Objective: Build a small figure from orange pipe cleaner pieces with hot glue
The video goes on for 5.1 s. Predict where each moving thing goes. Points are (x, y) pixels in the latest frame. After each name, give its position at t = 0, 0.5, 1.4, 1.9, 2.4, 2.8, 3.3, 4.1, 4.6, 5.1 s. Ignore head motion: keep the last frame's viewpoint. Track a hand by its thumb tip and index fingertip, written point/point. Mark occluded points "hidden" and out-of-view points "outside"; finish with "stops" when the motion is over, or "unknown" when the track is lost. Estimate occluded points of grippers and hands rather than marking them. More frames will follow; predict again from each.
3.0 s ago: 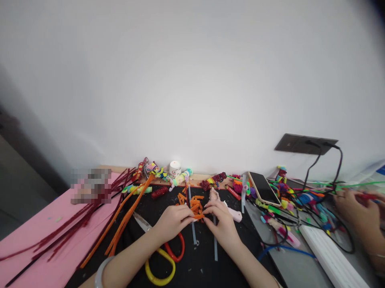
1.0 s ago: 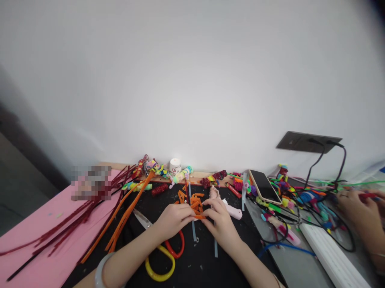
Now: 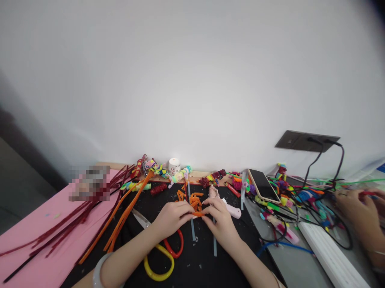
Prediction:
short orange pipe cleaner piece: hidden (182, 200) (192, 212) (193, 208) (193, 208) (193, 209) (197, 211) stops
left hand: (194, 214)/(194, 215) (180, 194)/(182, 195) (191, 214)/(195, 214) (189, 208)/(193, 209) (190, 209)/(196, 208) (189, 208)/(193, 206) (191, 209)/(195, 210) (193, 209)/(195, 207) (193, 211)/(196, 210) (193, 209)/(196, 211)
right hand: (205, 214)/(203, 215) (209, 209)/(207, 210) (211, 207)/(205, 201) (213, 206)/(207, 204) (213, 206)/(208, 205) (213, 206)/(208, 205) (206, 211)/(201, 212) (204, 212)/(199, 211) (202, 214)/(200, 213) (203, 213)/(200, 216)

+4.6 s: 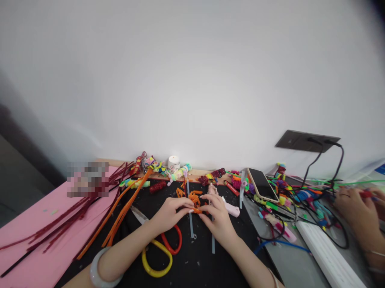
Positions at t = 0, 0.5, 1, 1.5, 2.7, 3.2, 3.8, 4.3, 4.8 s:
short orange pipe cleaner piece: hidden hidden hidden hidden (180, 194) (183, 199) (194, 213) (197, 213) (199, 216)
left hand: (192, 209)/(195, 208) (191, 207)/(195, 209) (192, 208)/(195, 210) (192, 208)/(195, 209) (178, 196)/(175, 200) (185, 193)/(180, 193) (195, 209)/(192, 210) (197, 211)/(193, 213) (198, 218)/(194, 219)
right hand: (201, 212)/(199, 211) (202, 212)/(199, 214) (204, 211)/(200, 214) (202, 214)/(200, 214) (212, 204)/(206, 208) (210, 206)/(205, 210) (199, 219)/(197, 222) (201, 215)/(199, 222) (207, 208)/(205, 214)

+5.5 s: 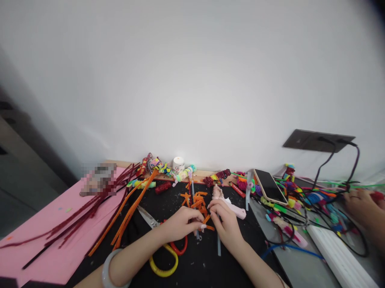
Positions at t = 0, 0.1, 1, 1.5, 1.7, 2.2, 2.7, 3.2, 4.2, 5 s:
pink hot glue gun: (226, 202) (226, 202) (220, 202) (220, 201) (222, 196) (219, 203) (217, 204) (215, 206) (216, 204) (218, 203)
short orange pipe cleaner piece: (208, 227) (208, 227) (191, 198) (190, 197) (189, 196) (191, 195) stops
left hand: (205, 225)/(203, 231) (205, 225)/(202, 231) (191, 195)/(192, 202) (189, 195)/(191, 199) (188, 194)/(190, 198) (190, 195)/(190, 202) stops
right hand: (212, 210)/(210, 217) (212, 210)/(210, 217) (227, 208)/(224, 192) (228, 210)/(225, 200) (225, 205)/(224, 196) (215, 208)/(211, 206) unknown

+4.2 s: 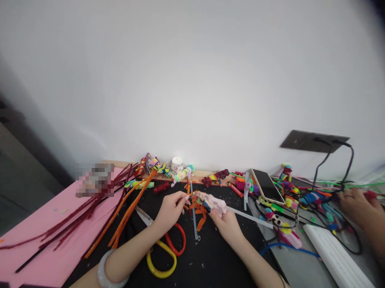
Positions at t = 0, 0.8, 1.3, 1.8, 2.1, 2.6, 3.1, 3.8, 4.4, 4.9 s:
pink hot glue gun: (215, 204) (217, 203) (218, 202) (221, 196) (221, 200) (222, 199) (226, 203) stops
short orange pipe cleaner piece: (189, 196) (190, 194) (191, 194) (190, 193) (191, 193) (193, 196) (204, 208) (204, 209) (203, 210) (202, 213)
left hand: (188, 197)/(189, 204) (187, 196)/(189, 203) (188, 196)/(189, 203) (187, 195)/(188, 201) (187, 194)/(188, 200) (190, 195)/(190, 201) (200, 209)/(200, 217) (201, 211)/(200, 220) (198, 206)/(197, 218) (199, 212)/(192, 222)

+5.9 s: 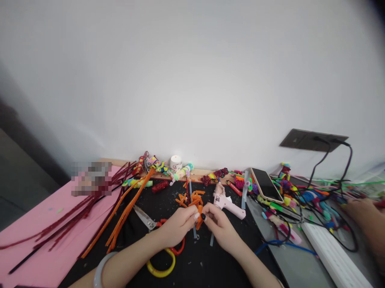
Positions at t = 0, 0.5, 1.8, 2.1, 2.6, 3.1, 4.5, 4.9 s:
left hand: (200, 214)/(192, 225) (199, 213)/(192, 224) (200, 216)/(191, 225) (200, 217)/(192, 226) (200, 219)/(193, 229) (197, 222)/(191, 230) (198, 212)/(192, 222) (198, 212)/(192, 222)
right hand: (202, 215)/(203, 221) (203, 215)/(203, 220) (203, 219)/(203, 222) (203, 219)/(203, 223) (201, 221)/(203, 225) (200, 223)/(202, 228) (201, 215)/(202, 221) (201, 217)/(204, 226)

